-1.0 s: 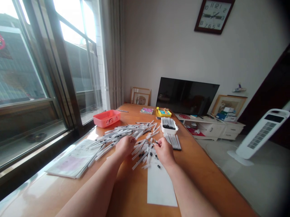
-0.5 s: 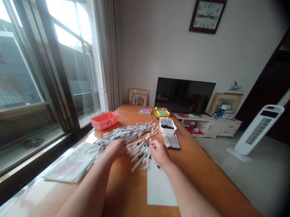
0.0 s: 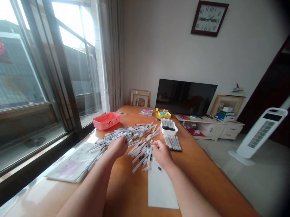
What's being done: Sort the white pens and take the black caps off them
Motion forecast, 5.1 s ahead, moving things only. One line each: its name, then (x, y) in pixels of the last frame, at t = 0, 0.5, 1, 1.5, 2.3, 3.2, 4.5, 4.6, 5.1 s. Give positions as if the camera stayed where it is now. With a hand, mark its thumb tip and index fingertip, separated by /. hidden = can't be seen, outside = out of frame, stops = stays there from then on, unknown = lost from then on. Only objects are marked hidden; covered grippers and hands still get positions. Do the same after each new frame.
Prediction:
white pen: (154, 145) (149, 143) (150, 146) (149, 147) (150, 147) (150, 147) (150, 145) (149, 145) (140, 141)
right hand: (154, 147)/(152, 147) (155, 138)/(153, 144) (153, 141)/(155, 148) (153, 143)/(154, 151) (154, 143)/(155, 151) (153, 143)/(155, 150) (156, 143)/(156, 147) (155, 144)/(155, 148) (147, 146)/(146, 153)

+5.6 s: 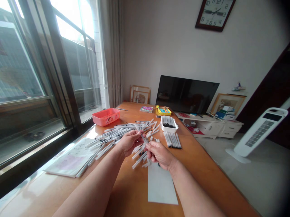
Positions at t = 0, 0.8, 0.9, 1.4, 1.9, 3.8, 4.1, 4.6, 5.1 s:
white pen: (143, 138) (142, 136) (143, 136) (141, 135) (130, 131) hidden hidden hidden hidden
white pen: hidden hidden hidden hidden hidden hidden (161, 138) (163, 140) (156, 145)
left hand: (142, 133)/(143, 133) (144, 131)/(141, 135) (144, 132)/(144, 134) (145, 131)/(142, 136) (137, 127)/(133, 133) (139, 141)/(139, 141) (139, 143)/(138, 143) (141, 144)/(140, 146) (149, 149)/(150, 146)
right hand: (146, 144)/(146, 151) (146, 145)/(149, 152) (146, 144)/(148, 152) (147, 146)/(149, 150) (150, 143)/(153, 148) (175, 131)/(175, 134) (164, 137)/(165, 139) (161, 140)/(160, 141) (153, 143)/(153, 141)

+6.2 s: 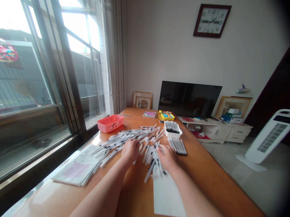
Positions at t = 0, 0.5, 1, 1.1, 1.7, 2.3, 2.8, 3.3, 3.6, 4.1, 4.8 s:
white pen: (161, 149) (158, 146) (161, 147) (161, 147) (162, 145) (144, 141) (145, 140) (146, 141) (146, 142) (146, 142) (137, 139)
left hand: (139, 144)/(139, 147) (156, 150)/(153, 156) (160, 149)/(160, 156) (160, 148)/(160, 157) (158, 146)/(160, 153) (144, 139)/(146, 138) (146, 139)/(146, 139) (146, 138)/(144, 141) (146, 138)/(145, 141) (147, 138)/(145, 141) (143, 136)/(137, 142)
right hand: (159, 148)/(159, 147) (163, 140)/(159, 143) (167, 139)/(162, 144) (167, 138)/(163, 143) (173, 136)/(168, 140) (154, 148)/(154, 154) (150, 149)/(152, 154) (151, 149)/(152, 155) (151, 149)/(153, 155) (150, 150)/(153, 152) (154, 153)/(156, 154)

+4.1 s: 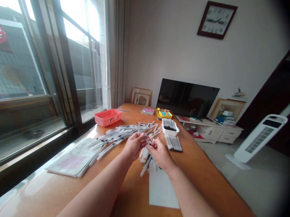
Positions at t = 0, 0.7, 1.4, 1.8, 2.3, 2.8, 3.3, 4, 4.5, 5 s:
white pen: (145, 137) (135, 134) (125, 126) hidden hidden hidden hidden hidden hidden hidden
white pen: hidden hidden hidden hidden (157, 145) (160, 140) (162, 140) (159, 140) (144, 136) (145, 135)
left hand: (145, 134)/(144, 137) (141, 131)/(135, 137) (132, 127)/(129, 130) (138, 140)/(137, 142) (134, 141)/(134, 143) (153, 145)/(151, 147) (160, 143)/(157, 149) (153, 140)/(153, 145) (147, 136)/(145, 137) (147, 135)/(144, 137)
right hand: (148, 145)/(151, 147) (152, 149)/(153, 150) (155, 150)/(156, 154) (155, 148)/(158, 154) (156, 145)/(158, 150) (170, 134)/(166, 137) (171, 134)/(169, 139) (171, 134)/(168, 138) (152, 142)/(150, 148) (150, 144)/(151, 150)

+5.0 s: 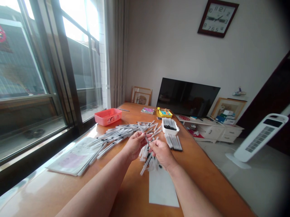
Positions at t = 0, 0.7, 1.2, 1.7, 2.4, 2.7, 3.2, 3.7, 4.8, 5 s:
white pen: (145, 134) (144, 134) (144, 134) (143, 133) (144, 133) (143, 134) (138, 133) (130, 129) hidden hidden
left hand: (146, 134)/(144, 136) (146, 133)/(144, 135) (145, 133)/(143, 135) (146, 133)/(143, 135) (146, 133)/(143, 136) (146, 133)/(142, 136) (142, 131)/(138, 135) (134, 128)/(132, 130) (139, 142)/(139, 142) (136, 147)/(137, 144)
right hand: (150, 143)/(151, 149) (148, 142)/(150, 147) (147, 143)/(149, 146) (149, 142)/(149, 148) (149, 143)/(150, 147) (149, 142)/(149, 148) (152, 145)/(154, 149) (157, 144)/(160, 151) (156, 145)/(159, 150) (154, 148)/(157, 149)

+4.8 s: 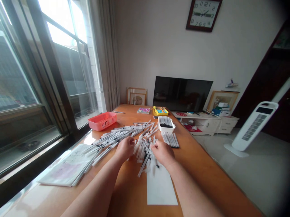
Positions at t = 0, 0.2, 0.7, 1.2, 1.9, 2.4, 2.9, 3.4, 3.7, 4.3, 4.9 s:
white pen: hidden hidden (149, 150) (151, 142) (150, 141) (154, 139) (164, 137) (148, 146) (144, 148) (141, 144) (139, 142)
left hand: (135, 144)/(135, 144) (132, 149)/(133, 146) (132, 149)/(130, 150) (139, 145)/(139, 143) (143, 140)/(144, 142) (150, 143)/(149, 145) (144, 143)/(139, 150) (141, 134)/(144, 135) (138, 133)/(140, 133) (136, 132)/(136, 131) (134, 131)/(134, 132)
right hand: (152, 146)/(155, 150) (150, 148)/(153, 149) (150, 150)/(151, 150) (150, 143)/(150, 145) (163, 132)/(161, 139) (156, 133)/(154, 139) (169, 130)/(168, 134) (149, 139)/(145, 147) (144, 142)/(140, 151) (142, 142)/(139, 150) (140, 144)/(141, 150)

